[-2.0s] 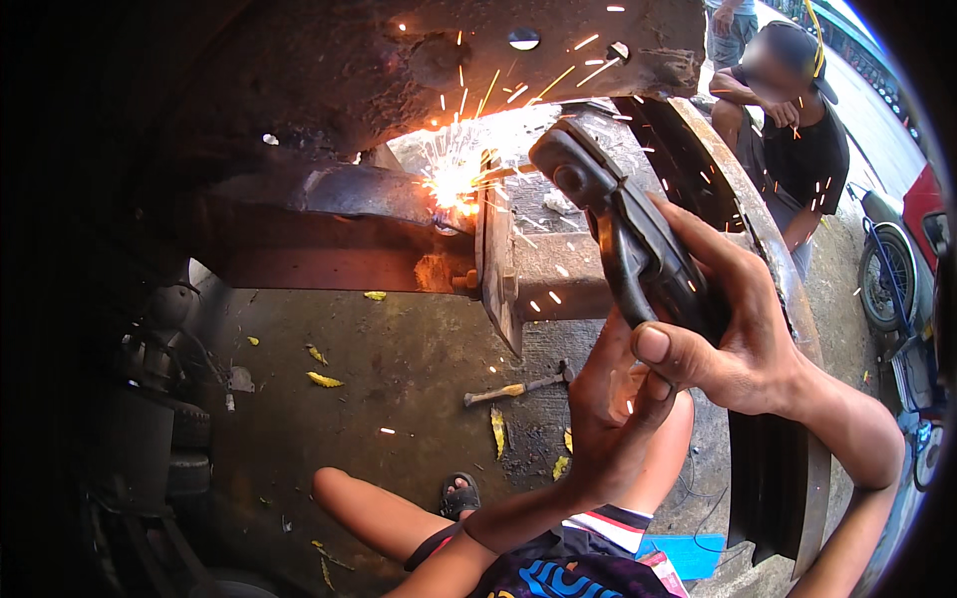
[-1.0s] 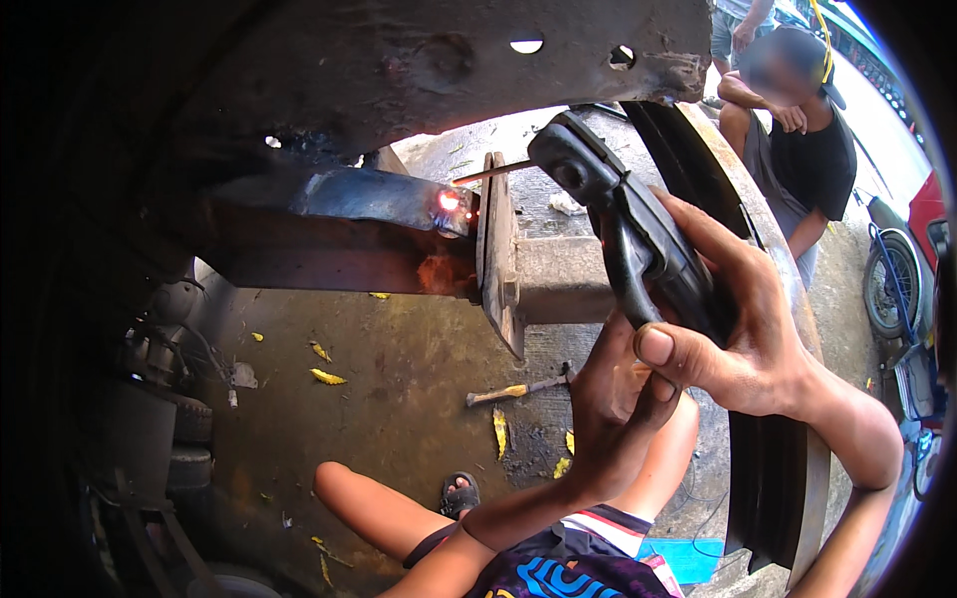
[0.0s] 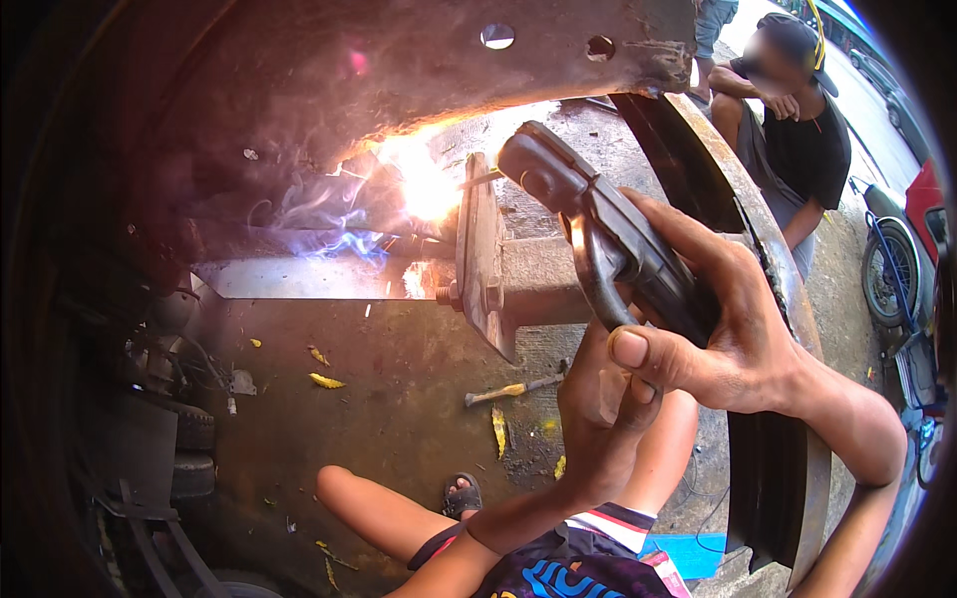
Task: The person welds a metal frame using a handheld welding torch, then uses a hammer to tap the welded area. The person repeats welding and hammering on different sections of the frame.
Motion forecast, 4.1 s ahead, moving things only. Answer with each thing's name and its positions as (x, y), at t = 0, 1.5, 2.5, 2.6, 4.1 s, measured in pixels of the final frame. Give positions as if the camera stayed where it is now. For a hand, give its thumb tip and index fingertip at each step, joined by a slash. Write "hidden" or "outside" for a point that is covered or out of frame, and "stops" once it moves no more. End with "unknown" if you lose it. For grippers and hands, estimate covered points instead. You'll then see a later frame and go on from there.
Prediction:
left hand: (648, 380)/(639, 284) (637, 392)/(611, 289) (652, 373)/(622, 286) (653, 375)/(623, 287) (609, 385)/(598, 278)
right hand: (623, 358)/(615, 204) (610, 370)/(613, 218) (627, 350)/(630, 215) (628, 350)/(628, 217) (602, 326)/(601, 210)

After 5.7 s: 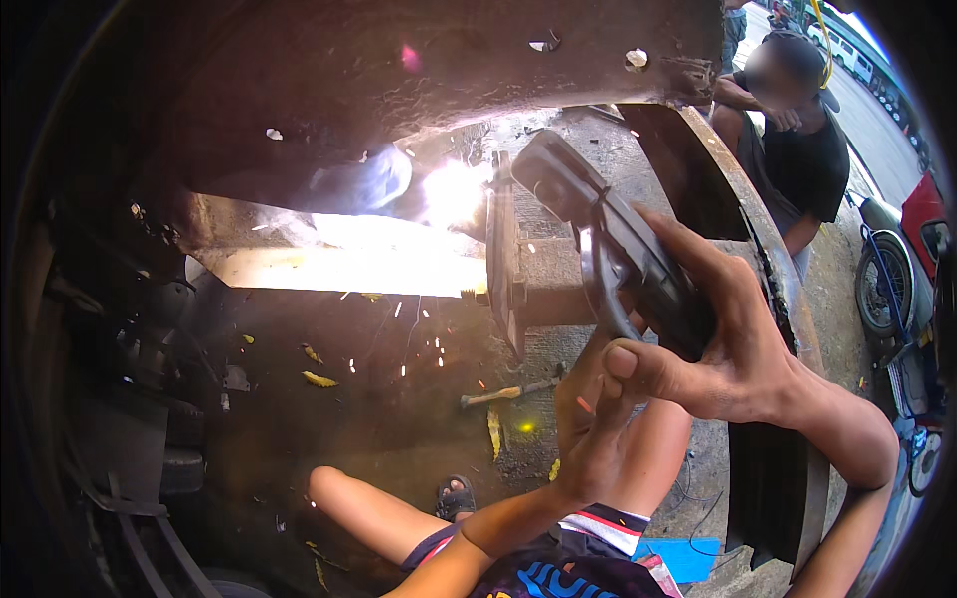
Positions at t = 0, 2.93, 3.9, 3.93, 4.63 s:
black welding electrode holder with rod: (610, 239) (599, 241) (593, 246) (593, 247) (580, 241)
left hand: (619, 379)/(611, 304) (611, 382)/(584, 306) (612, 396)/(578, 302) (612, 396)/(578, 302) (597, 390)/(566, 300)
right hand: (624, 374)/(623, 225) (598, 364)/(599, 235) (607, 378)/(604, 254) (606, 377)/(603, 255) (591, 374)/(594, 240)

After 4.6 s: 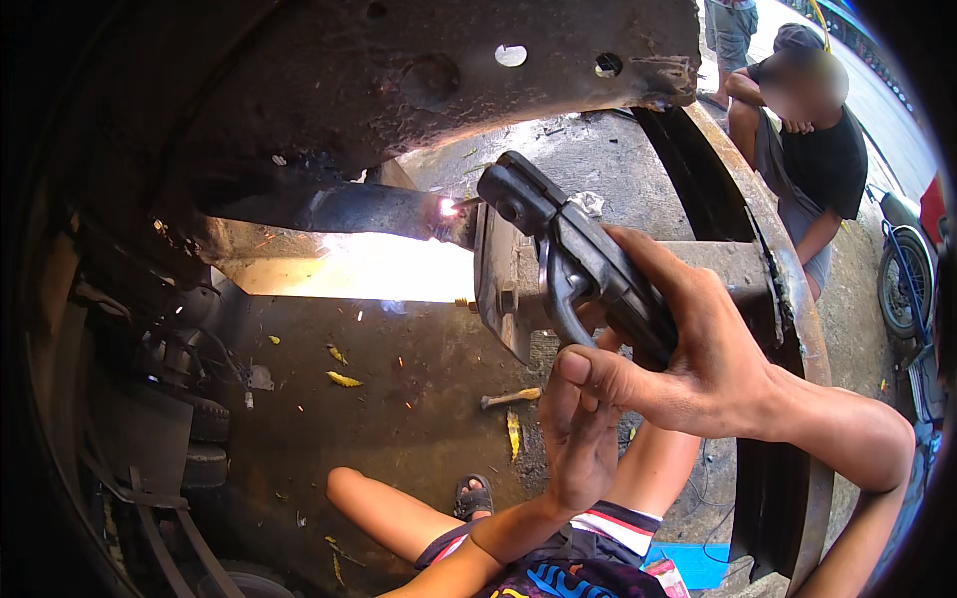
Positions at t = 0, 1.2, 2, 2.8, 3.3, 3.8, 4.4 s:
right hand: (577, 385)/(591, 252) (582, 378)/(593, 252) (573, 368)/(586, 243) (574, 364)/(586, 243) (575, 372)/(579, 251) (584, 377)/(597, 259) (589, 382)/(593, 256)

